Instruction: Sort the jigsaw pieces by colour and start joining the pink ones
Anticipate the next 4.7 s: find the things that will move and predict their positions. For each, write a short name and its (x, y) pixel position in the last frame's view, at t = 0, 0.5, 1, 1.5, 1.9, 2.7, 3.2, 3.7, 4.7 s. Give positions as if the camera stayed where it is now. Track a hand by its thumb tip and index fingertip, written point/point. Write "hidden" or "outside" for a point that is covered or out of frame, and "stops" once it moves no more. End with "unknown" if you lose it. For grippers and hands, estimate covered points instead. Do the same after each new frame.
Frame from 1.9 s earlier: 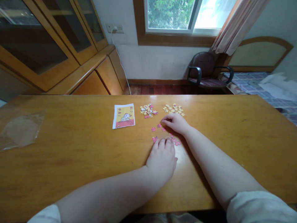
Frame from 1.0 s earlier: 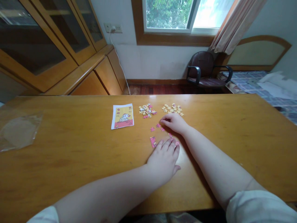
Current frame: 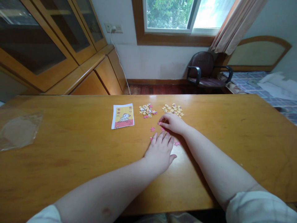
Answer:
pink jigsaw piece: (160, 124) (162, 123) (164, 126) (170, 133) stops
left hand: (177, 155)/(173, 138) (177, 153)/(172, 136) (184, 170)/(182, 149) (183, 169)/(180, 149) stops
right hand: (161, 124)/(161, 123) (162, 122)/(161, 121) (165, 128)/(164, 126) (172, 138)/(169, 133) stops

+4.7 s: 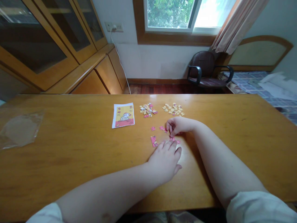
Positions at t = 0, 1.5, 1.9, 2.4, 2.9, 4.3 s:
pink jigsaw piece: (179, 142) (179, 142) (179, 142) (178, 145) (160, 134) (155, 126)
left hand: (182, 167)/(181, 148) (182, 166)/(181, 149) (182, 166)/(181, 148) (183, 167)/(182, 153) (171, 149)/(167, 138) (180, 163)/(180, 150)
right hand: (171, 138)/(168, 132) (166, 128)/(167, 127) (165, 128)/(166, 126) (165, 126)/(166, 126) (166, 125)/(166, 125) (166, 133)/(162, 129)

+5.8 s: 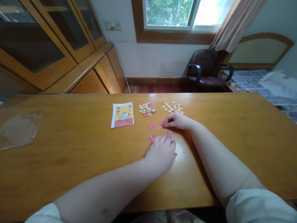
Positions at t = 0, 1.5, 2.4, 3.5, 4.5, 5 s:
pink patterned jigsaw piece: (164, 126) (165, 129) (165, 130) (167, 131) stops
left hand: (176, 154)/(174, 144) (177, 156)/(175, 141) (177, 156)/(175, 141) (180, 164)/(178, 146) (180, 162)/(177, 146) (187, 178)/(183, 176)
right hand: (165, 126)/(163, 126) (166, 128)/(165, 128) (167, 128)/(166, 128) (167, 130)/(166, 130) (170, 130)/(169, 131) (165, 124)/(161, 122)

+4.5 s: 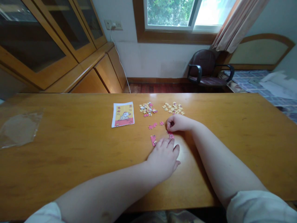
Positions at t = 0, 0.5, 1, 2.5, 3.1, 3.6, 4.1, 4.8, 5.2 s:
pink jigsaw piece: (162, 123) (162, 123) (163, 124) (163, 126) (162, 128) (162, 128) (162, 122) (159, 124) (156, 126)
left hand: (180, 162)/(177, 147) (187, 179)/(183, 176) (186, 179)/(182, 178) (185, 179)/(181, 177) (185, 179)/(181, 177) (179, 151)/(181, 148) (158, 123)/(157, 123) (159, 124)/(159, 124) (153, 125)/(152, 124)
right hand: (171, 131)/(169, 131) (165, 124)/(161, 123) (163, 125)/(164, 123) (166, 128)/(164, 127) (166, 129)/(164, 128) (165, 129)/(162, 128) (162, 122)/(163, 122) (159, 126)/(160, 124) (155, 129)/(155, 123)

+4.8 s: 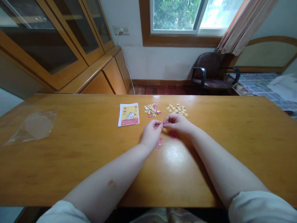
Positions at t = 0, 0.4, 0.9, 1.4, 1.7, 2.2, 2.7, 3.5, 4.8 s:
joined pink jigsaw section: (159, 143) (159, 143) (159, 143) (159, 143) (159, 143) (159, 143) (159, 141) (156, 136) (156, 138)
pink jigsaw piece: (163, 125) (160, 126) (156, 126) (157, 127) (158, 127) (159, 126) (162, 122) (161, 136) (160, 138)
left hand: (163, 124)/(163, 125) (157, 125)/(156, 124) (154, 124)/(149, 125) (156, 125)/(151, 125) (157, 126)/(152, 126) (157, 127)/(153, 127) (159, 146)/(160, 141) (156, 139)/(154, 134) (158, 140)/(157, 132)
right hand: (163, 126)/(164, 125) (159, 129)/(159, 123) (158, 130)/(159, 123) (159, 128)/(158, 124) (158, 129)/(158, 126) (160, 129)/(160, 126) (163, 124)/(163, 122) (164, 138)/(164, 136) (161, 140)/(160, 138)

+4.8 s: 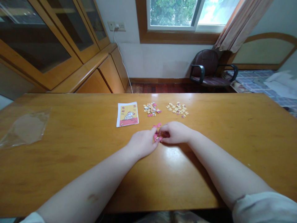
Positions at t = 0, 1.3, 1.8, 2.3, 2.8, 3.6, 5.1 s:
pink jigsaw piece: (155, 127) (155, 127) (155, 127) (153, 127) (156, 127) (159, 130) (162, 133)
pink patterned jigsaw piece: hidden hidden hidden hidden hidden (174, 132) (165, 128)
small pink jigsaw cluster: (176, 136) (176, 136) (176, 136) (176, 136) (176, 136) (176, 136) (165, 133)
left hand: (158, 140)/(157, 131) (154, 133)/(153, 130) (155, 128)/(155, 125) (153, 129)/(151, 127) (156, 127)/(157, 124) (158, 129)/(159, 129) (160, 134)/(162, 135)
right hand: (162, 140)/(161, 137) (162, 131)/(163, 132) (165, 123)/(165, 125) (165, 123)/(165, 125) (161, 130)/(159, 128) (174, 133)/(172, 127) (164, 130)/(164, 128)

